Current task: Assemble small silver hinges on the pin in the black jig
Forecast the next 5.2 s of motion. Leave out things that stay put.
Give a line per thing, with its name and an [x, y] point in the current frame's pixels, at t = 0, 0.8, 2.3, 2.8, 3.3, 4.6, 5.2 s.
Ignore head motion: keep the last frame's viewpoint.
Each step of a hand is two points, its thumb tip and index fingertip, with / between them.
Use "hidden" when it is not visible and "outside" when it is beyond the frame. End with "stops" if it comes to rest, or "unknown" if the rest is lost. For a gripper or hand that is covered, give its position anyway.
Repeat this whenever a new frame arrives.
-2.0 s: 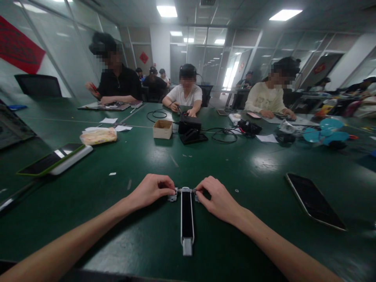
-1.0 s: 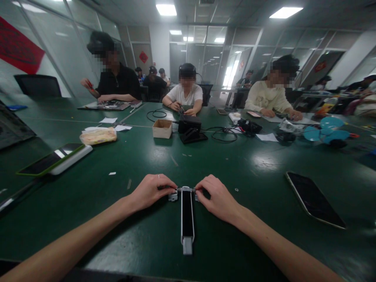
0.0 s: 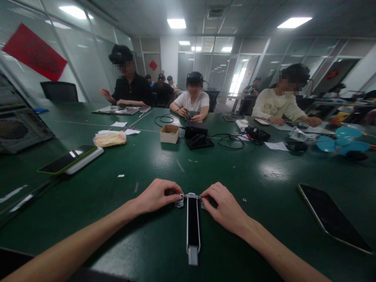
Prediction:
right hand: [204, 198]/[201, 200] [203, 198]/[200, 201] [203, 199]/[201, 199] [236, 181]/[238, 184] [245, 199]/[246, 201] [204, 199]/[201, 197] [204, 197]/[201, 199]

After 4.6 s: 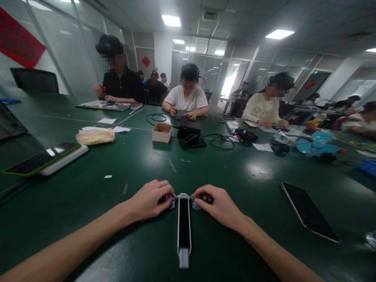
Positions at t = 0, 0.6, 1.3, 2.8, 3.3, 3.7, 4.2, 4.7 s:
left hand: [171, 198]/[172, 199] [171, 199]/[172, 200] [171, 199]/[172, 200] [170, 199]/[172, 199] [168, 197]/[171, 197] [174, 201]/[175, 196] [183, 214]/[180, 213] [175, 204]/[177, 202]
right hand: [196, 201]/[193, 198] [196, 198]/[193, 200] [196, 197]/[194, 199] [199, 193]/[196, 198] [210, 190]/[205, 188] [196, 198]/[192, 197] [182, 213]/[184, 214] [191, 205]/[188, 208]

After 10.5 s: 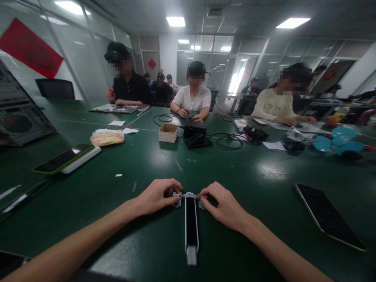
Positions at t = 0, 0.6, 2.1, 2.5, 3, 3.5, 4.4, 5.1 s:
black and white jig with pin: [191, 226] [191, 226] hidden hidden hidden hidden [191, 226] [261, 175]
small silver hinge: [177, 201] [177, 201] [177, 199] [177, 200] [177, 200] [176, 200] [174, 201] [246, 169]
left hand: [179, 198]/[181, 192] [179, 197]/[182, 192] [180, 197]/[183, 188] [179, 195]/[182, 188] [177, 192]/[182, 188] [176, 190]/[181, 187] [171, 184]/[175, 180] [169, 182]/[173, 179]
right hand: [203, 198]/[200, 199] [203, 199]/[200, 199] [203, 198]/[201, 197] [203, 199]/[201, 199] [203, 198]/[200, 199] [203, 195]/[200, 196] [182, 211]/[188, 204] [254, 171]/[259, 172]

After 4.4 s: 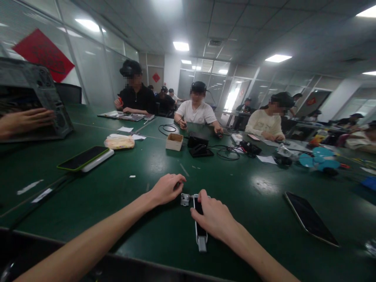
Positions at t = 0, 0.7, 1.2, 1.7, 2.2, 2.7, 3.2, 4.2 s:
black and white jig with pin: [200, 222] [257, 183] [252, 181] [254, 180] [255, 182] [259, 183] stops
small silver hinge: [185, 200] [244, 177] [245, 174] stops
right hand: [193, 208]/[197, 203] [251, 180]/[255, 180] [246, 172]/[246, 172] [248, 171]/[248, 172] [247, 169]/[249, 173] [250, 172]/[248, 171] [252, 173]/[247, 169] [251, 172]/[249, 167]

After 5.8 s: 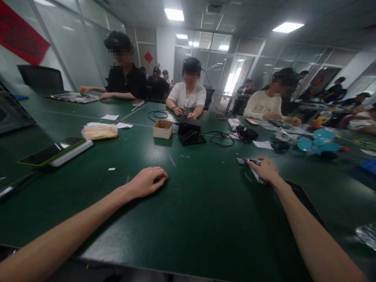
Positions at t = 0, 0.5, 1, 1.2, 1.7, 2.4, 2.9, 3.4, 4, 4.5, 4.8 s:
black and white jig with pin: [256, 172] [256, 170] [251, 167] [252, 166] [252, 166] [256, 162] [253, 165] [257, 166] [224, 166] [193, 184] [187, 192]
small silver hinge: [257, 161] hidden hidden hidden hidden hidden [253, 171] stops
left hand: [165, 179]/[167, 180] [164, 179]/[166, 180] [164, 179]/[166, 181] [164, 180]/[166, 181] [164, 179]/[166, 181] [164, 180]/[166, 181] [165, 180]/[166, 181] [164, 180]/[166, 181] [165, 180]/[167, 180] [178, 179]/[175, 180] [178, 174]/[177, 176]
right hand: [249, 160]/[259, 160] [261, 165]/[261, 167] [247, 168]/[251, 169] [249, 168]/[253, 168] [251, 168]/[255, 167] [253, 166]/[258, 163] [254, 163]/[253, 169] [258, 161]/[253, 169] [222, 169]/[222, 163] [192, 186]/[190, 180] [193, 191]/[188, 188]

